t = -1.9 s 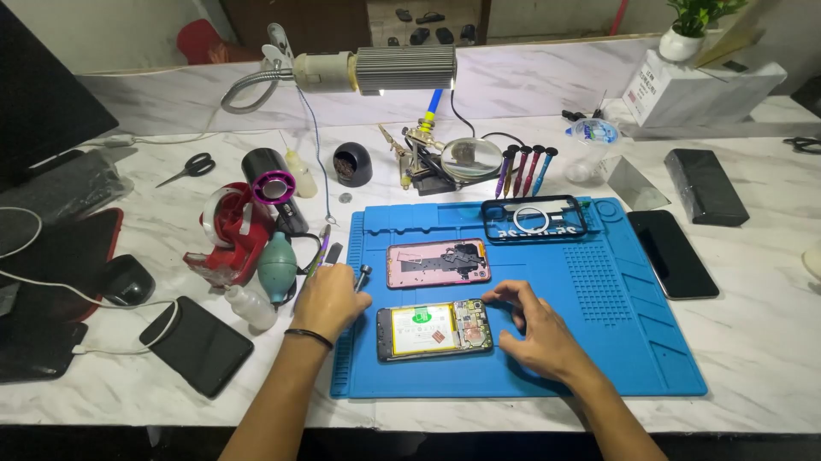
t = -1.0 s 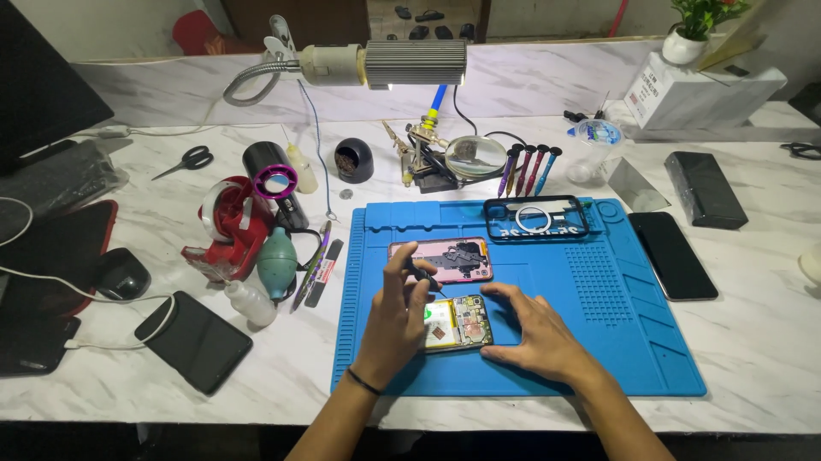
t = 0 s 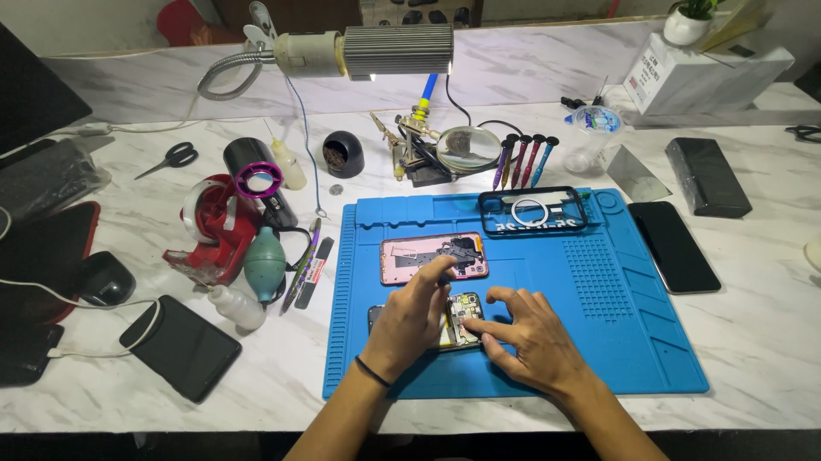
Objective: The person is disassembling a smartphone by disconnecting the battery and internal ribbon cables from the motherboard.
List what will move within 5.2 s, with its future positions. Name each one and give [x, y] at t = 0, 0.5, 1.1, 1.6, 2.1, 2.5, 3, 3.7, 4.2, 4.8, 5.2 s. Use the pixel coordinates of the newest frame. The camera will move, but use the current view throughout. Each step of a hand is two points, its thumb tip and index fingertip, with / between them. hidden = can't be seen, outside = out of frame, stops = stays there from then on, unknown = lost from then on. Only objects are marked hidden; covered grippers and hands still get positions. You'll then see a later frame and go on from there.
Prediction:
silver and black precision screwdriver: [448, 284] [459, 269] [457, 265] [456, 262] [454, 254] hidden hidden hidden [454, 266] [449, 266] [447, 269]
left hand: [444, 292]/[451, 261] [438, 286]/[454, 271] [450, 285]/[474, 272] [471, 269]/[449, 254] [471, 259]/[446, 243] [448, 275]/[454, 260] [458, 304]/[471, 263] [469, 265]/[441, 247] [461, 275]/[455, 255] [459, 275]/[443, 259] [455, 278]/[451, 257]
right hand: [485, 338]/[464, 321] [496, 348]/[468, 309] [496, 348]/[459, 310] [501, 350]/[469, 315] [500, 347]/[462, 310] [497, 351]/[470, 326] [497, 344]/[463, 317] [485, 350]/[455, 321] stops

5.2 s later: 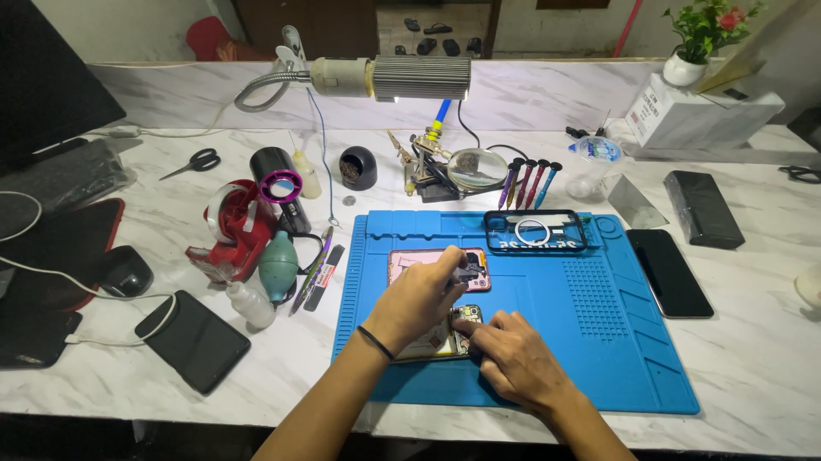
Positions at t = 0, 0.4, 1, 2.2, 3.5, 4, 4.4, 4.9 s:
silver and black precision screwdriver: [454, 279] [454, 279] [456, 279] [457, 279] [335, 270] [346, 273] stops
left hand: [461, 288]/[458, 268] [457, 282]/[461, 268] [458, 284]/[461, 270] [459, 282]/[460, 269] [338, 261]/[317, 250] [356, 265]/[336, 248] [358, 263]/[337, 246] [360, 267]/[336, 257]
right hand: [488, 359]/[461, 335] [488, 360]/[461, 333] [487, 360]/[463, 336] [516, 322]/[504, 313] [489, 323]/[478, 303] [432, 278]/[424, 271] [432, 261]/[416, 240] [507, 325]/[490, 314]

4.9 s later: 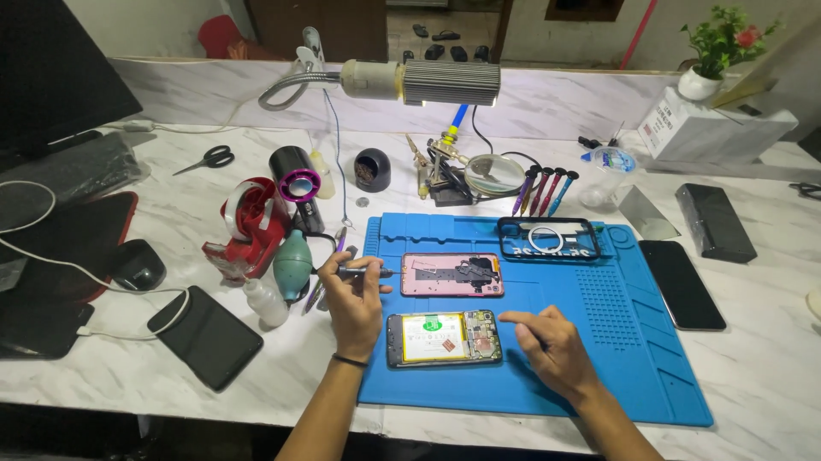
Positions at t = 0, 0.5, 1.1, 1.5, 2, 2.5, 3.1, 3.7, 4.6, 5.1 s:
silver and black precision screwdriver: [361, 271] [458, 310] [459, 314] [458, 314] [463, 315] [461, 314] hidden hidden hidden hidden
left hand: [375, 267]/[350, 256] [468, 310]/[467, 288] [473, 315]/[474, 292] [474, 315]/[475, 294] [474, 316]/[477, 295] [473, 314]/[476, 294] [479, 312]/[477, 293] [474, 311]/[465, 301] [490, 314]/[481, 299] [491, 294]/[466, 292]
right hand: [519, 330]/[501, 318] [501, 345]/[480, 340] [499, 348]/[477, 341] [499, 348]/[477, 343] [500, 348]/[477, 342] [500, 348]/[477, 342] [500, 349]/[477, 341] [500, 348]/[478, 343] stops

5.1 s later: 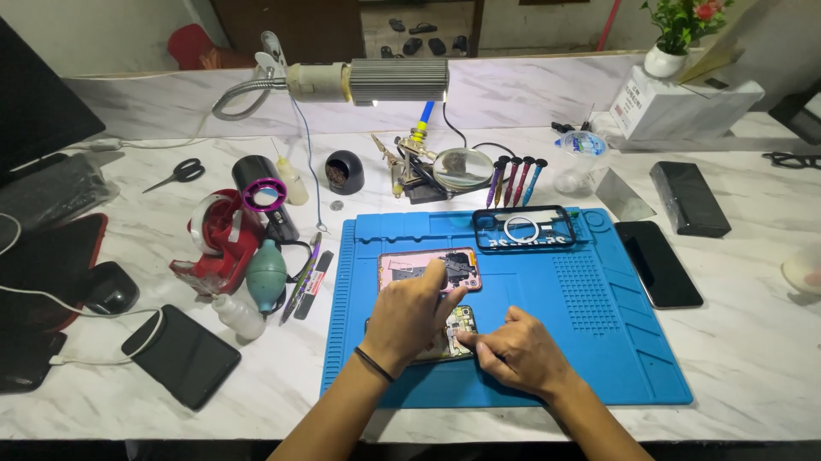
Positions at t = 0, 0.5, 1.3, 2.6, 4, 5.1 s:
silver and black precision screwdriver: hidden hidden hidden hidden [444, 296] [333, 279]
left hand: [464, 290]/[439, 290] [472, 296]/[441, 293] [448, 324]/[472, 298] [466, 317]/[445, 285] [445, 303]/[453, 288] [338, 277]/[322, 266]
right hand: [479, 344]/[461, 344] [480, 345]/[463, 347] [478, 346]/[458, 342] [479, 344]/[456, 339] [479, 343]/[458, 336] [477, 326]/[475, 321]

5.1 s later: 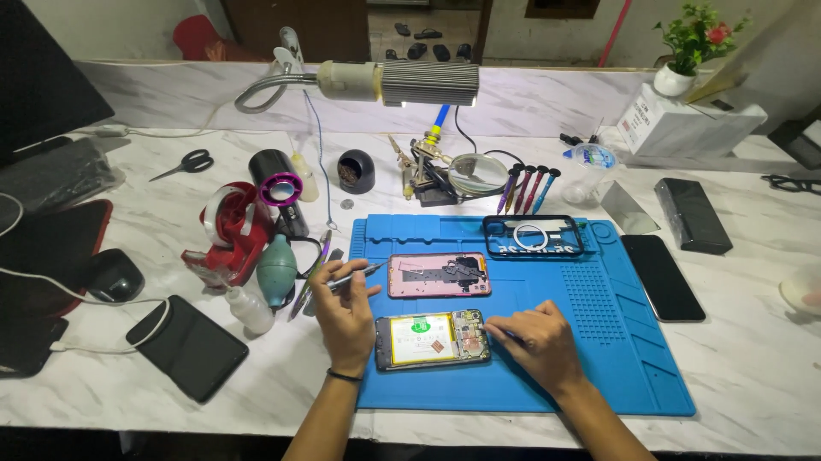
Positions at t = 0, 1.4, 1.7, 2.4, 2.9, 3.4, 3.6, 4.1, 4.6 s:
silver and black precision screwdriver: [351, 277] [349, 279] [343, 273] [416, 311] [460, 335] hidden hidden hidden hidden
left hand: [357, 275]/[341, 263] [349, 276]/[330, 263] [352, 276]/[327, 265] [432, 315]/[418, 287] [470, 348]/[472, 315] [468, 353]/[502, 345] [454, 356]/[492, 352] [491, 341]/[480, 331] [499, 328]/[464, 322]
right hand: [489, 330]/[487, 325] [520, 299]/[529, 320] [506, 306]/[525, 328] [501, 336]/[479, 322] [500, 347]/[478, 336] [496, 348]/[500, 350] [495, 348]/[502, 353] [488, 346]/[490, 346] [484, 348]/[482, 358]

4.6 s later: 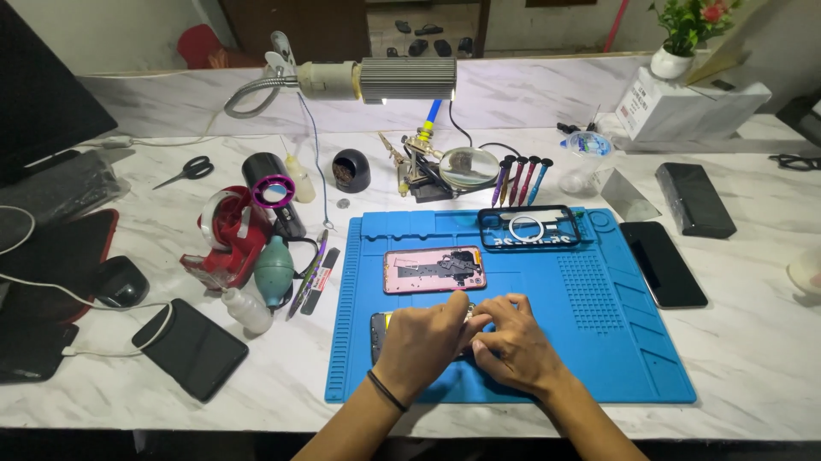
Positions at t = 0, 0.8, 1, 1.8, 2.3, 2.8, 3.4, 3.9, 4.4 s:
silver and black precision screwdriver: hidden hidden hidden hidden hidden hidden [447, 312] [327, 271] [332, 276]
left hand: [487, 321]/[453, 316] [476, 331]/[473, 322] [470, 332]/[456, 329] [486, 322]/[451, 311] [478, 337]/[453, 315] [459, 334]/[461, 323] [459, 323]/[453, 314] [326, 264]/[310, 266] [333, 265]/[316, 263]
right hand: [475, 341]/[475, 351] [477, 344]/[487, 352] [476, 344]/[481, 353] [477, 344]/[470, 353] [476, 342]/[476, 349] [479, 342]/[470, 348] [463, 343]/[466, 341] [476, 322]/[482, 326] [447, 281]/[453, 281]

